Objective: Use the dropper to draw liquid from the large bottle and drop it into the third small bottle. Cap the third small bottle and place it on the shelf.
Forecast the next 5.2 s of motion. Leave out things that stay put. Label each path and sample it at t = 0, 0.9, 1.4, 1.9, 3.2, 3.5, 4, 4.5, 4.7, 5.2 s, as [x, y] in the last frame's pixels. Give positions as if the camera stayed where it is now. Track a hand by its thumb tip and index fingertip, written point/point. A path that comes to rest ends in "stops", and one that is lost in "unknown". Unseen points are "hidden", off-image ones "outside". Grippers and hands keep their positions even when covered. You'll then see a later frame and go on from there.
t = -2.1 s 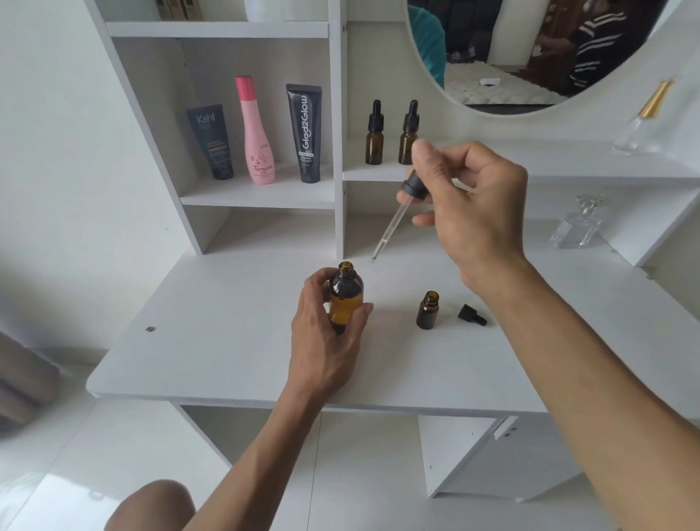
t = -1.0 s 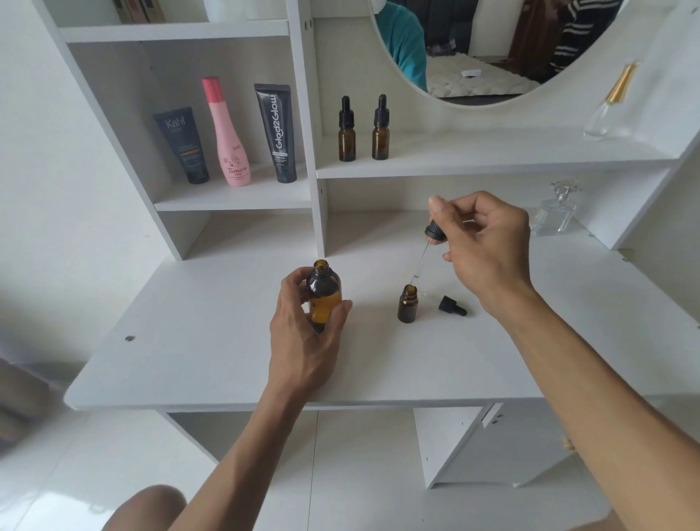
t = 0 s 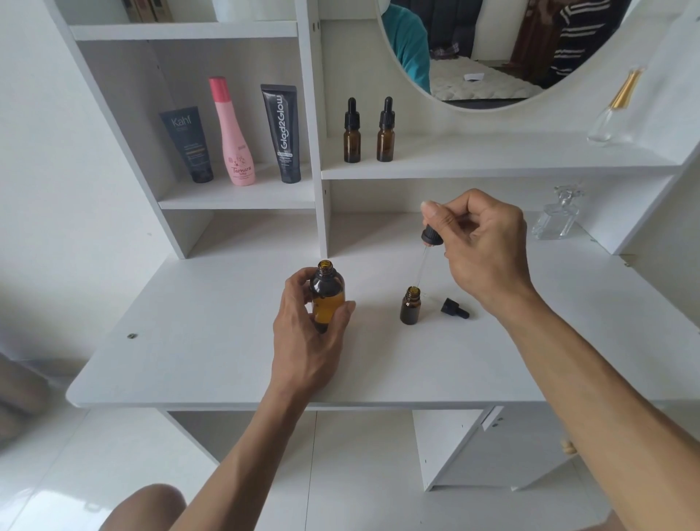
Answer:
large black-capped glass dropper: [431, 238] [436, 233] [434, 238] [441, 222] [329, 239] [325, 264] stops
left hand: [348, 302]/[319, 271] [349, 301]/[320, 271] [348, 302]/[321, 272] [349, 302]/[320, 271] [350, 303]/[319, 272] [347, 304]/[321, 272] [347, 305]/[321, 272] [359, 303]/[310, 264] [350, 298]/[294, 268] [426, 317]/[393, 274]
right hand: [426, 200]/[435, 224] [435, 191]/[443, 219] [432, 199]/[441, 226] [443, 178]/[450, 204] [316, 210]/[329, 223] [308, 236]/[324, 246] [306, 246]/[324, 253] [351, 238]/[366, 245] [406, 248]/[416, 252] [439, 321]/[449, 289]

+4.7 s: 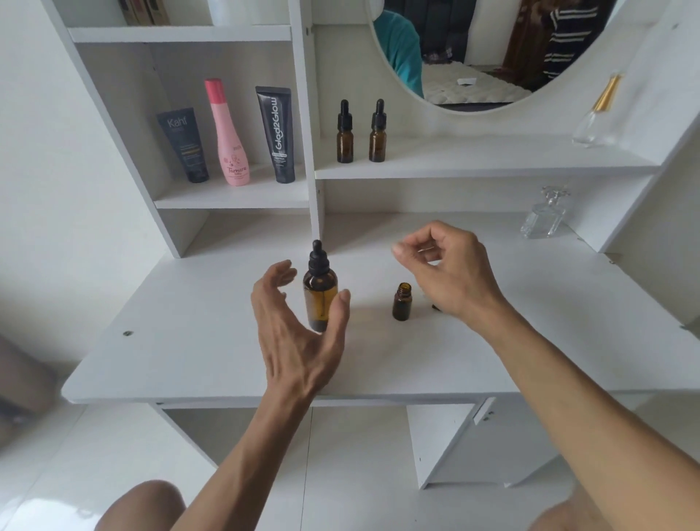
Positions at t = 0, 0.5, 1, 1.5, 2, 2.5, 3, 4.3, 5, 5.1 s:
small black dropper cap: [435, 308] [448, 304] [445, 280] [436, 273] [409, 281] stops
left hand: [341, 293]/[287, 265] [416, 312]/[384, 271] [411, 310]/[400, 298] [411, 311]/[401, 303] [411, 308]/[401, 301] [410, 308]/[400, 302] stops
right hand: [396, 244]/[406, 248] [430, 316]/[439, 285] [433, 289]/[439, 273] [427, 280]/[420, 270] [399, 294]/[392, 279] [395, 294]/[391, 274] [397, 293]/[393, 277] [400, 295]/[394, 273] [397, 296]/[397, 279] [396, 296]/[396, 279]

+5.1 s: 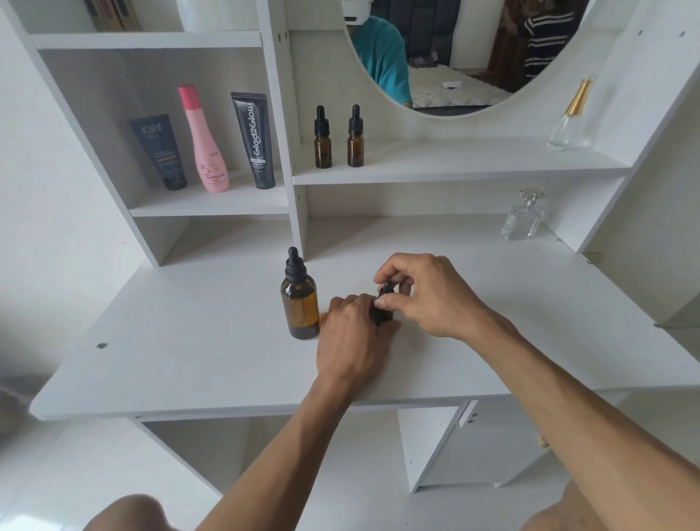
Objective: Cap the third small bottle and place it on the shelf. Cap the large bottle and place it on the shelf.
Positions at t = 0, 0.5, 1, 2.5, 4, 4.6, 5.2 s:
small amber glass bottle: [381, 311] [390, 307] [404, 149] [387, 146] [381, 147] stops
small black dropper cap: [386, 289] [394, 280] [419, 112] [390, 115] [384, 118] stops
left hand: [394, 315]/[383, 311] [398, 315]/[378, 295] [410, 296]/[386, 268] [410, 299]/[388, 270] [315, 308]/[283, 274] [322, 308]/[304, 278] [324, 307]/[304, 278]
right hand: [376, 302]/[376, 284] [383, 291]/[388, 285] [406, 116]/[412, 119] [384, 125]/[399, 108] [296, 271]/[289, 234] [301, 269]/[296, 239] [303, 264]/[300, 238]

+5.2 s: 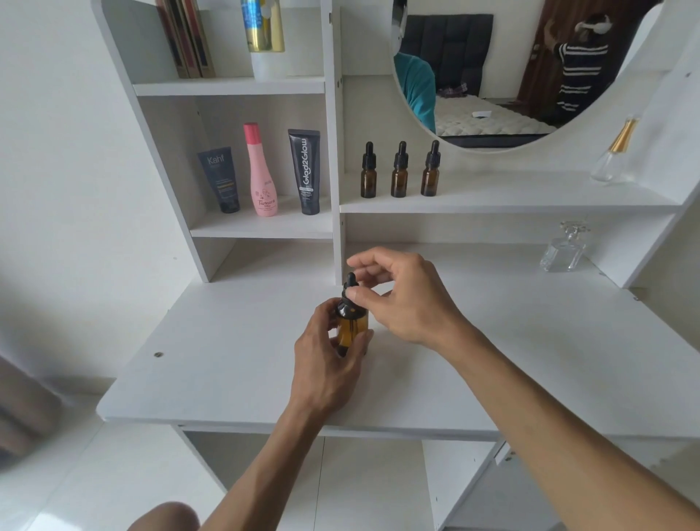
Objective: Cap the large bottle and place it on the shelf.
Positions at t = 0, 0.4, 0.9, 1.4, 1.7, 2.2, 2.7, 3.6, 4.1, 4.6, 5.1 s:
large amber glass bottle: [352, 325] [353, 326] [352, 325] [353, 325] [354, 326] [352, 325] [354, 326] [355, 326] [355, 325] [354, 324] [376, 283]
large black-capped glass dropper: [350, 291] [350, 292] [351, 291] [351, 292] [351, 293] [352, 291] [352, 291] [355, 291] [355, 295] [351, 293] [372, 255]
left hand: [367, 331]/[350, 302] [367, 330]/[348, 301] [368, 329]/[347, 300] [368, 330]/[349, 300] [368, 331]/[349, 301] [368, 331]/[349, 300] [368, 331]/[349, 300] [371, 331]/[350, 303] [371, 333]/[350, 303] [373, 332]/[354, 305] [392, 285]/[373, 265]
right hand: [351, 289]/[349, 263] [352, 290]/[347, 265] [351, 290]/[348, 268] [355, 291]/[348, 268] [355, 291]/[346, 269] [350, 292]/[346, 267] [349, 291]/[345, 268] [345, 295]/[349, 270] [393, 285]/[391, 280] [440, 324]/[449, 298] [439, 323]/[448, 298]

